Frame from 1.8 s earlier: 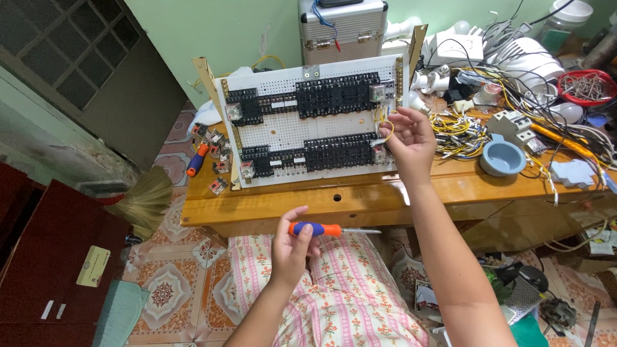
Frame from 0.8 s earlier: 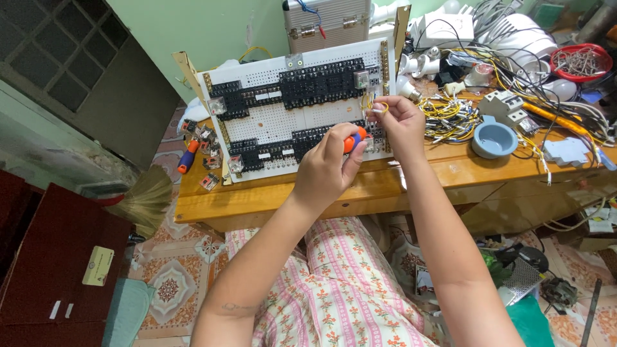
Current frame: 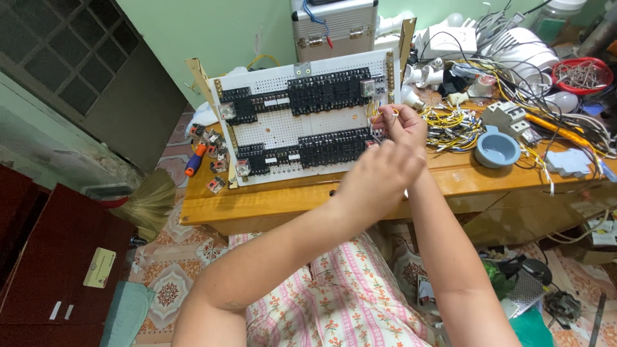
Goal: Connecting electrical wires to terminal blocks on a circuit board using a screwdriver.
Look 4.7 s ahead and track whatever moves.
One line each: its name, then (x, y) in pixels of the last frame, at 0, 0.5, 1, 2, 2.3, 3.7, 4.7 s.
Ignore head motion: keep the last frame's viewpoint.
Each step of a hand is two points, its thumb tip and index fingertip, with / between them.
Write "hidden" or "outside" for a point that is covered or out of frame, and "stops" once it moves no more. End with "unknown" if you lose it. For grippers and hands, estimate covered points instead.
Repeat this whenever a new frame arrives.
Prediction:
orange and blue screwdriver: hidden hidden hidden (394, 141) hidden (305, 235) (298, 260)
short yellow wire: (390, 114) (390, 112) (388, 112) (390, 107) (382, 146) (339, 226) (340, 262)
left hand: (405, 170)/(417, 158) (398, 151)/(400, 139) (410, 154)/(415, 139) (394, 147)/(412, 114) (343, 184)/(357, 163) (329, 225)/(333, 221) (326, 272)/(329, 265)
right hand: (385, 105)/(380, 109) (385, 107)/(380, 108) (384, 106)/(379, 107) (374, 110)/(381, 103) (376, 136)/(383, 132) (353, 232)/(348, 229) (358, 257)/(345, 259)

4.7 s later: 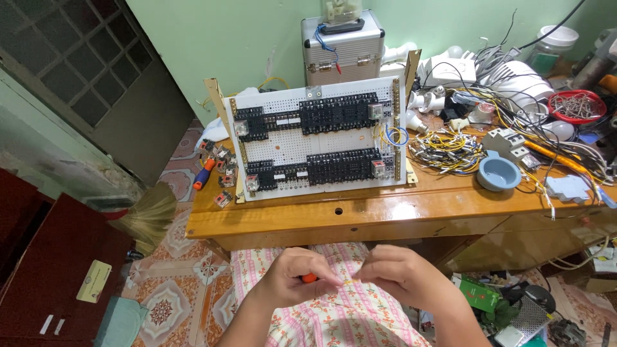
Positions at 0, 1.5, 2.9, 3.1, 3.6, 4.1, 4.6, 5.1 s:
orange and blue screwdriver: (309, 278) (357, 134) hidden hidden hidden hidden hidden hidden
left hand: (337, 290)/(341, 283) (363, 136)/(355, 127) (426, 130)/(413, 118) (399, 119)/(397, 119) (412, 123)/(418, 80) (427, 127)/(418, 74) (420, 125)/(406, 78) (407, 112)/(412, 68)
right hand: (369, 276)/(355, 278) (373, 139)/(377, 135) (379, 131)/(386, 120) (379, 132)/(385, 122) (386, 124)/(392, 109) (389, 125)/(393, 115) (403, 122)/(403, 109) (383, 108)/(411, 74)

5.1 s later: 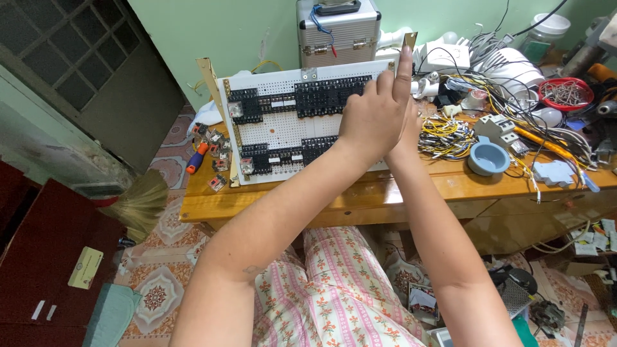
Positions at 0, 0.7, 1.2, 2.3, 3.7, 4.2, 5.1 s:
orange and blue screwdriver: hidden (376, 113) (354, 137) hidden hidden hidden (390, 138)
left hand: (402, 99)/(407, 52) (380, 111)/(386, 74) (355, 137)/(351, 119) (400, 142)/(403, 139) (398, 140)/(411, 113) (405, 143)/(403, 119) (400, 143)/(403, 122)
right hand: (377, 95)/(406, 59) (378, 118)/(385, 117) (385, 101)/(381, 104) (367, 127)/(367, 119) (364, 123)/(364, 115) (368, 111)/(366, 103) (377, 114)/(376, 107)

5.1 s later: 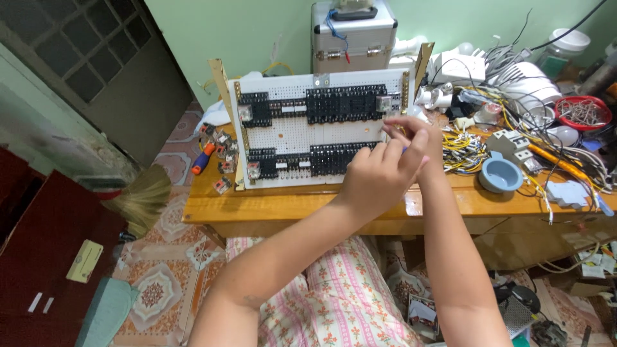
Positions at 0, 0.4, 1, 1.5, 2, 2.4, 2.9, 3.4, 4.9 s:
orange and blue screwdriver: (406, 151) (344, 208) (325, 254) (312, 288) (306, 257) (296, 256) (301, 255) (312, 279) hidden
short yellow wire: (399, 130) (368, 204) (352, 247) (354, 248) (344, 259) (341, 246) (346, 241) (362, 264) (369, 283)
left hand: (416, 156)/(421, 135) (366, 215)/(362, 190) (335, 245)/(337, 239) (340, 255)/(334, 270) (330, 254)/(334, 248) (319, 246)/(318, 250) (327, 249)/(327, 261) (340, 284)/(339, 289) (343, 280)/(339, 276)
right hand: (391, 124)/(390, 116) (373, 207)/(370, 199) (370, 254)/(356, 262) (374, 244)/(362, 235) (354, 277)/(342, 277) (355, 274)/(348, 258) (372, 239)/(363, 232) (388, 246)/(380, 241) (392, 290)/(380, 294)

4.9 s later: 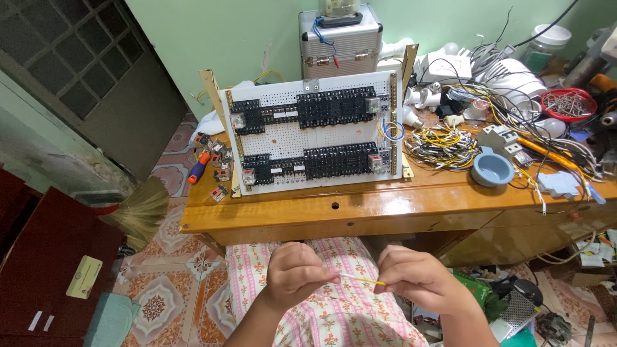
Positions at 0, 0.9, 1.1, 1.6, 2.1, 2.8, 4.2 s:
orange and blue screwdriver: hidden (285, 245) (298, 237) (296, 234) (314, 202) (358, 133) (331, 71)
short yellow wire: (365, 280) (439, 135) hidden hidden hidden hidden hidden
left hand: (340, 279)/(335, 275) (280, 232)/(252, 201) (296, 231)/(279, 204) (311, 237)/(303, 221) (306, 216)/(295, 199) (356, 143)/(352, 123) (326, 82)/(320, 81)
right hand: (388, 286)/(376, 291) (455, 138)/(441, 135) (438, 138)/(429, 125) (382, 127)/(382, 129) (379, 129)/(380, 136) (383, 132)/(383, 127) (373, 110)/(375, 89)

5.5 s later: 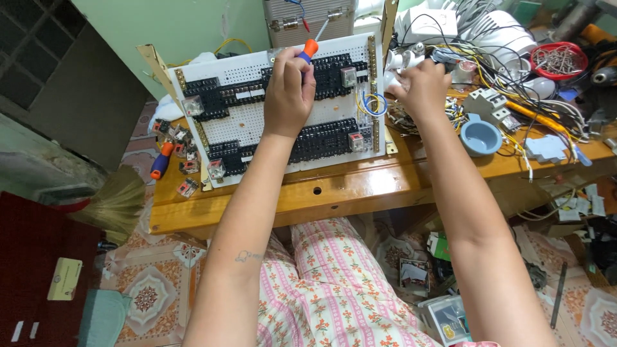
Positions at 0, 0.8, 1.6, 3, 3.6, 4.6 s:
orange and blue screwdriver: (309, 49) (314, 50) (254, 176) (314, 158) stops
clear relay with red top: (356, 142) (356, 142) (356, 142) (361, 145) (359, 146) (392, 82)
left hand: (311, 73)/(304, 70) (314, 74)/(309, 70) (256, 199)/(247, 194) (304, 168)/(304, 162) stops
right hand: (386, 86)/(402, 73) (365, 147)/(367, 136) (407, 101)/(406, 96) (351, 150)/(352, 136) (353, 152)/(356, 144) (385, 92)/(386, 76)

